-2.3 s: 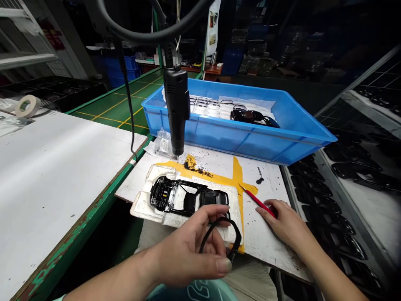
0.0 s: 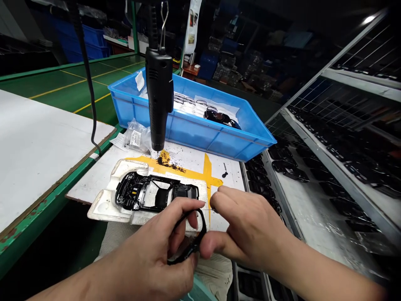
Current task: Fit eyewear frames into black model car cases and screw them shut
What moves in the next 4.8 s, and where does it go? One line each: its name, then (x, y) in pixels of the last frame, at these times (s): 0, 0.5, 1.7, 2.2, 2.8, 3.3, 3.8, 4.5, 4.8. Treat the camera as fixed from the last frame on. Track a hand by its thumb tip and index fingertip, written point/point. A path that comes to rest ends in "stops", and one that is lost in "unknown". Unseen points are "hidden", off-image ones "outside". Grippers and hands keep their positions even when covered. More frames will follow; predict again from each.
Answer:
black plastic frame with clear lens: (189, 237) (188, 238) (188, 232) (190, 223) (184, 225) (184, 231) (181, 230) stops
left hand: (194, 257)/(202, 210) (190, 257)/(199, 212) (194, 260)/(201, 217) (193, 258)/(197, 206) (197, 273)/(194, 188) (198, 255)/(194, 194) (186, 263)/(192, 192) (193, 251)/(190, 202) (195, 255)/(186, 200)
right hand: (197, 256)/(221, 221) (194, 247)/(216, 224) (192, 237)/(209, 229) (193, 236)/(208, 229) (192, 210)/(194, 223) (195, 218)/(203, 225) (179, 268)/(206, 219) (173, 289)/(203, 227) (174, 275)/(202, 241)

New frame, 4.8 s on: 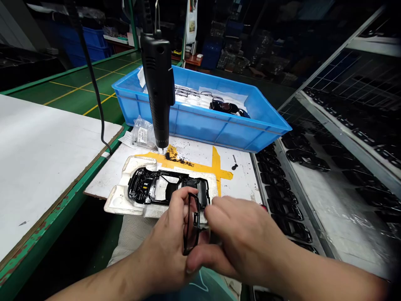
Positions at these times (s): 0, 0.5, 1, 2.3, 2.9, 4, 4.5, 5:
black plastic frame with clear lens: (191, 223) (193, 223) (194, 225) (192, 235) (195, 240) (196, 224) (196, 226) (197, 227)
left hand: (208, 246)/(196, 192) (204, 249)/(195, 193) (206, 254)/(196, 195) (205, 251)/(199, 198) (195, 246)/(208, 198) (212, 225)/(211, 211) (203, 216)/(209, 213) (206, 219)/(212, 212)
right hand: (188, 263)/(215, 232) (188, 258)/(212, 233) (185, 264)/(212, 233) (186, 294)/(218, 232) (195, 249)/(216, 225) (200, 273)/(223, 219) (196, 260)/(221, 232) (196, 260)/(223, 234)

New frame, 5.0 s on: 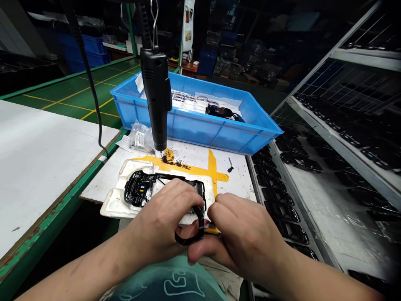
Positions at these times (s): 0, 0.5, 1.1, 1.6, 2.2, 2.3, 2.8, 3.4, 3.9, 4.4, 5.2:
black plastic frame with clear lens: (191, 227) (191, 230) (194, 212) (195, 212) (189, 214) (191, 217) (193, 222) (193, 224) (194, 226) (194, 229) (193, 220)
left hand: (200, 219)/(205, 212) (198, 213)/(209, 210) (189, 233)/(200, 176) (202, 259)/(204, 180) (195, 232)/(199, 183) (198, 234)/(202, 184) (202, 246)/(205, 188) (195, 241)/(205, 190) (205, 252)/(207, 193) (207, 259)/(207, 192) (193, 237)/(208, 189)
right hand: (188, 257)/(216, 233) (189, 265)/(216, 227) (190, 232)/(214, 248) (186, 242)/(198, 248) (193, 237)/(201, 225) (196, 251)/(206, 211) (190, 263)/(215, 219) (190, 280)/(211, 213) (191, 277)/(215, 234) (191, 285)/(215, 224) (201, 276)/(218, 216)

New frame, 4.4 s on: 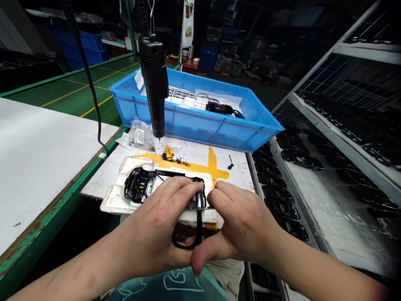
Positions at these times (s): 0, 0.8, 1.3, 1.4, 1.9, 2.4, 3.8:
black plastic frame with clear lens: (193, 224) (192, 215) (197, 218) (197, 219) (196, 225) (196, 229) (196, 234)
left hand: (206, 253)/(207, 188) (193, 232)/(207, 184) (186, 224)/(203, 178) (187, 225)/(202, 178) (182, 231)/(203, 181) (178, 234)/(204, 184) (185, 240)/(196, 182)
right hand: (190, 278)/(215, 220) (200, 269)/(218, 212) (205, 227)/(207, 204) (206, 229)/(208, 208) (202, 237)/(217, 216) (200, 242)/(218, 216) (202, 252)/(218, 226)

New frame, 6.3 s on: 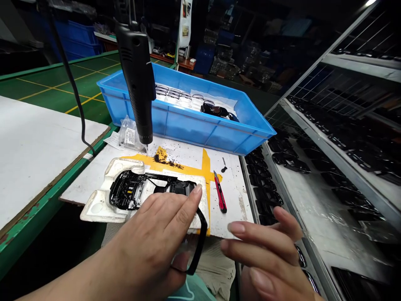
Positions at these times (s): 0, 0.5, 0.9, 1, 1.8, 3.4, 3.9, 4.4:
black plastic frame with clear lens: (194, 242) (180, 226) (195, 206) (195, 206) (201, 199) hidden hidden hidden
black model car body: (154, 191) (154, 191) (154, 191) (154, 191) (161, 193) (165, 195) stops
left hand: (169, 242)/(203, 191) (201, 252)/(194, 186) (185, 213)/(185, 197) (183, 207)/(181, 206) (162, 189)/(158, 194) (146, 236)/(167, 195) (146, 237)/(167, 194) (153, 209)/(165, 201)
right hand: (246, 272)/(245, 277) (190, 219)/(180, 212) (195, 208)/(193, 212) (195, 209)/(194, 207) (203, 198)/(205, 204) unknown

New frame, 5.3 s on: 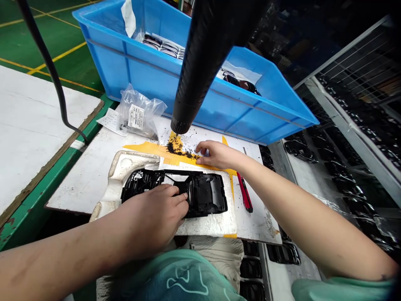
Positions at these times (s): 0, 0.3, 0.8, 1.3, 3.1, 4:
black electric screwdriver: (204, 52) (204, 52) (204, 52) (204, 52) (203, 44) (276, 165)
right hand: (199, 160)/(199, 154) (192, 157)/(198, 158) (200, 153)/(198, 151) (178, 148)/(179, 150) (159, 158)/(169, 134) (302, 165)/(248, 154)

